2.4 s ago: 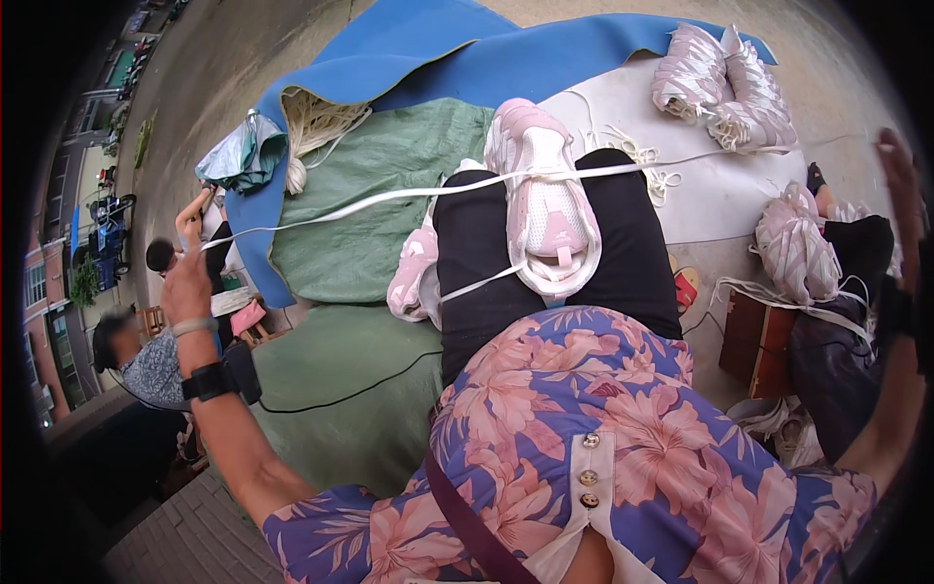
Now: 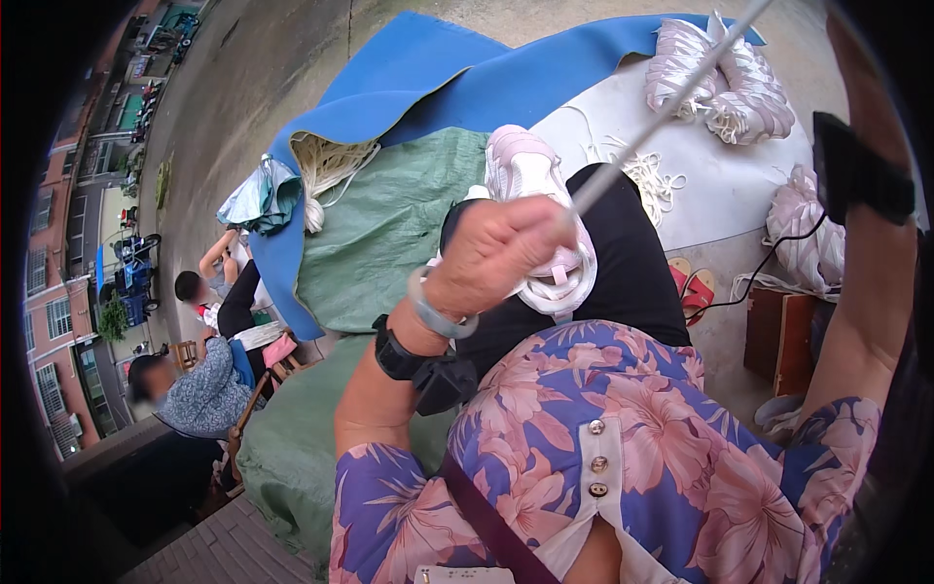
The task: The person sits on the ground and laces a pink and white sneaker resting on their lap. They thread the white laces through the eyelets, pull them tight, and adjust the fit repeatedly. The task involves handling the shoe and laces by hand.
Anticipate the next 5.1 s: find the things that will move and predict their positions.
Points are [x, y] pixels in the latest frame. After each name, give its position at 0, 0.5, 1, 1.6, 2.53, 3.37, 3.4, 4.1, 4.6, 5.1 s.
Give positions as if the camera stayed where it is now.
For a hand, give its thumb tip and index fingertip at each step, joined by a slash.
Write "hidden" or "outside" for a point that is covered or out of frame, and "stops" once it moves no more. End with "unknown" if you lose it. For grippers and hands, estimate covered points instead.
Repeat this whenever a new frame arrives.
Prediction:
pink and white sneaker: [534, 197] [534, 210] [532, 219] [539, 217] [533, 216] [537, 215] [537, 215] [540, 224] [525, 222] [517, 219]
white shoelace: [598, 184] [534, 195] [538, 249] [544, 245] [545, 240] [531, 195] [531, 193] [532, 198] [526, 201] [523, 205]
left hand: [565, 236]/[576, 246] [630, 340]/[620, 344] [637, 344]/[616, 346] [639, 337]/[613, 335] [618, 348]/[601, 337] [626, 367]/[603, 349] [625, 369]/[602, 351] [649, 394]/[631, 387] [664, 402]/[656, 390] [668, 378]/[675, 365]

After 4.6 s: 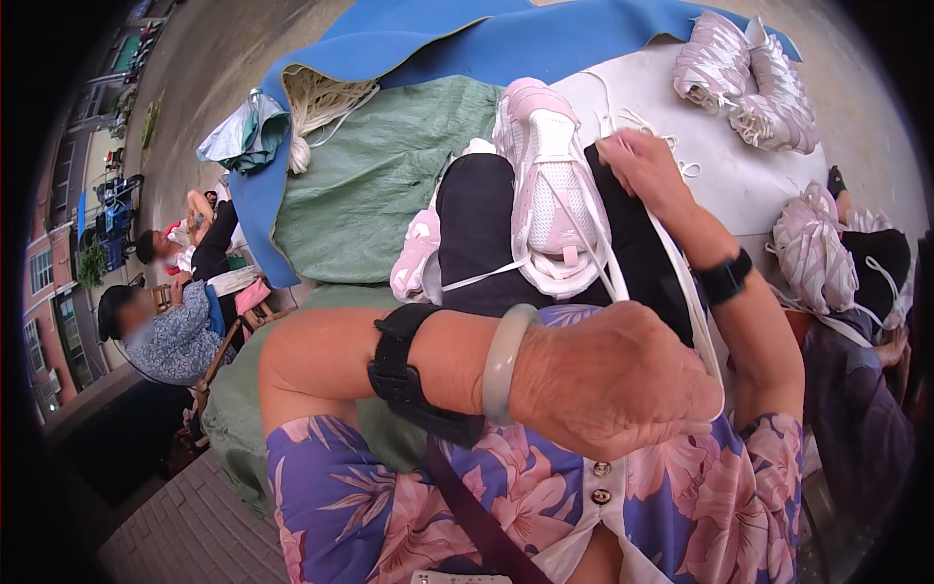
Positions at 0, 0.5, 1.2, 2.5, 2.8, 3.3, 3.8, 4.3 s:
left hand: [692, 426]/[683, 409] [694, 395]/[704, 383] [449, 307]/[456, 315] [516, 194]/[522, 180] [487, 212]/[488, 214] [250, 244]/[251, 235] [197, 223]/[194, 216] [449, 196]/[439, 217]
right hand: [598, 155]/[604, 168] [578, 207]/[580, 202] [627, 321]/[625, 318] [613, 198]/[614, 194] [631, 198]/[631, 192] [845, 173]/[837, 158] [873, 161]/[874, 160] [619, 183]/[612, 191]

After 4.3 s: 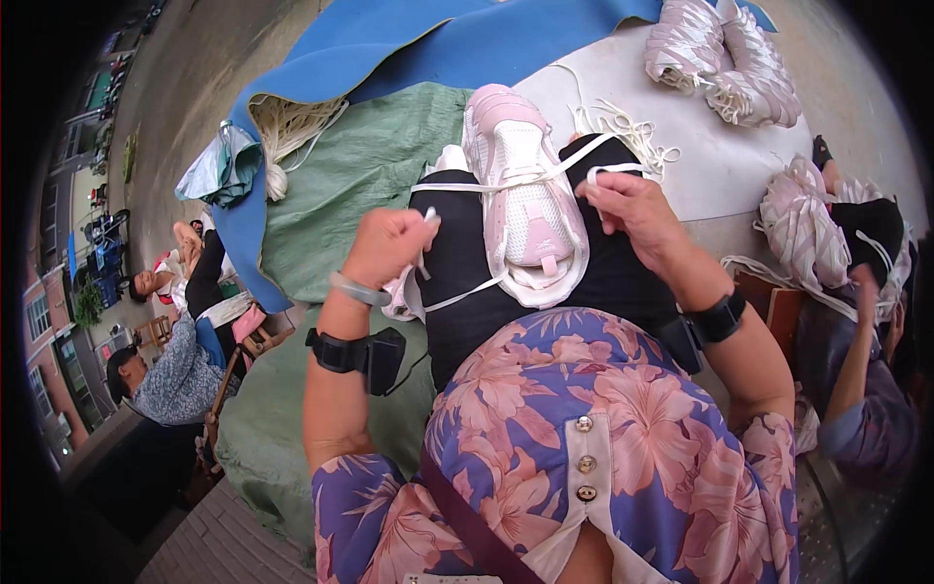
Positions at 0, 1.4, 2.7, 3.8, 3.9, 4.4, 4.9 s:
left hand: [420, 221]/[414, 242] [474, 191]/[472, 193] [498, 177]/[490, 169] [502, 202]/[500, 189] [502, 200]/[504, 182] [503, 202]/[506, 180] [480, 157]/[455, 143]
right hand: [590, 188]/[584, 196] [562, 186]/[559, 176] [584, 194]/[584, 175] [519, 200]/[524, 192] [518, 199]/[521, 192] [716, 233]/[717, 235] [672, 219]/[681, 195]

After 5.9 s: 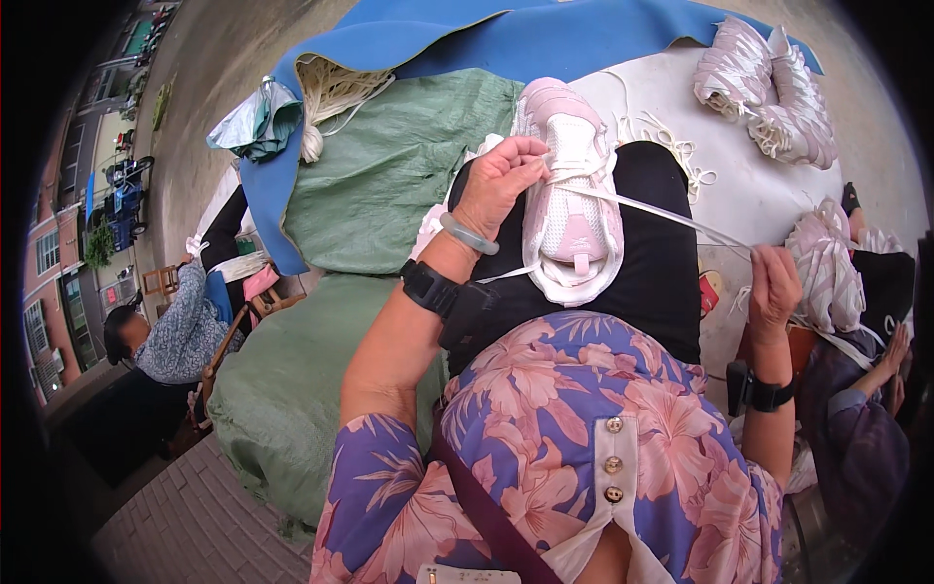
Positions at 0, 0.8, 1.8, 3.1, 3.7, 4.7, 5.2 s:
white shoelace: [572, 174] [598, 183] [569, 179] [573, 182] [574, 183] [571, 173] [576, 180]
left hand: [542, 162]/[549, 149] [584, 184]/[578, 177] [326, 255]/[321, 253] [424, 226]/[413, 229] [441, 233]/[454, 213] [254, 223]/[260, 230] [532, 185]/[533, 200]
right hand: [750, 253]/[754, 246] [604, 207]/[607, 170] [597, 213]/[628, 170] [612, 189]/[609, 175] [652, 215]/[656, 200] unknown

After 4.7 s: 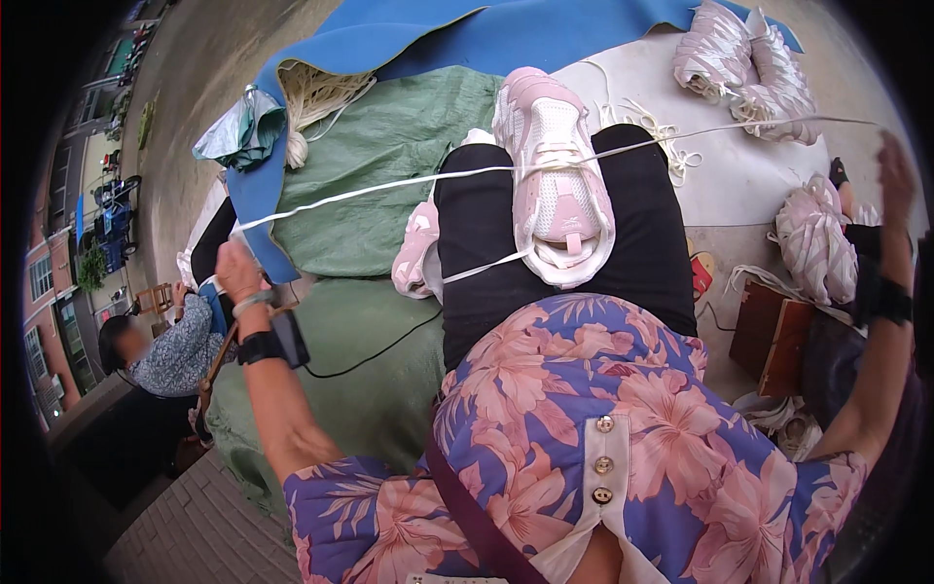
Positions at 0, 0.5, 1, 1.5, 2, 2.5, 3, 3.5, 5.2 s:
left hand: [245, 229]/[251, 235] [516, 173]/[518, 187] [519, 172]/[523, 185] [521, 178]/[521, 195] [523, 174]/[524, 185] [526, 169]/[524, 184] [547, 175]/[524, 173] [550, 198]/[538, 169] [494, 126]/[518, 143]

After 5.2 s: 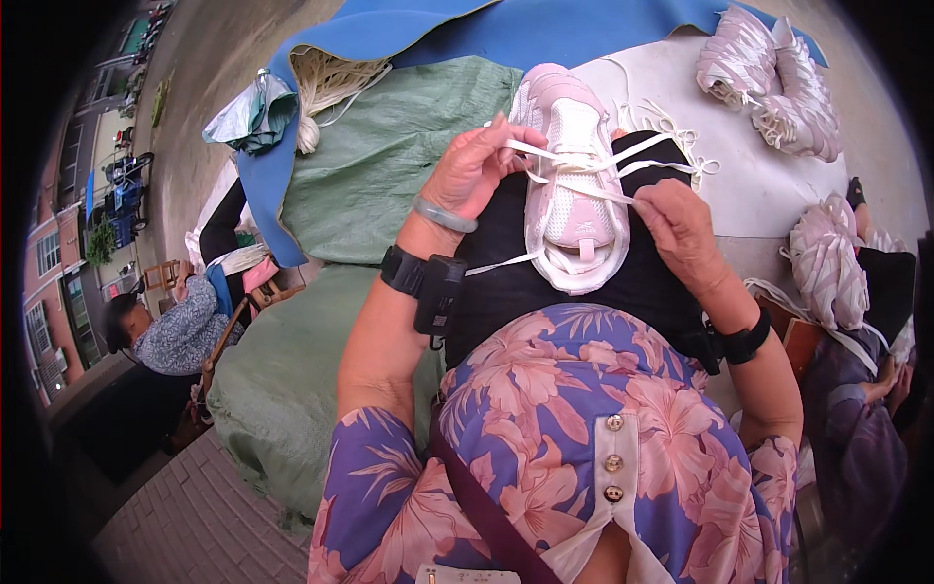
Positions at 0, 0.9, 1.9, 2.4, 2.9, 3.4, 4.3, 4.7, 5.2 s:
pink and white sneaker: [571, 178] [575, 180] [573, 178] [571, 180] [572, 182] [570, 180] [591, 194] [588, 170] [550, 158]
white shoelace: [575, 165] [600, 160] [574, 173] [577, 169] [573, 176] [577, 176] [594, 185] [600, 173] [568, 172]
left hand: [505, 127]/[530, 146] [584, 175]/[581, 173] [383, 220]/[379, 220] [501, 189]/[494, 171] [464, 207]/[458, 208] [467, 215]/[456, 217] [544, 163]/[549, 143] [659, 191]/[668, 191] [665, 230]/[669, 204]
right hand: [645, 207]/[645, 197] [597, 217]/[611, 174] [611, 204]/[637, 158] [625, 170]/[620, 170] [627, 192]/[625, 189] [671, 186]/[669, 194] [712, 72]/[661, 59] unknown

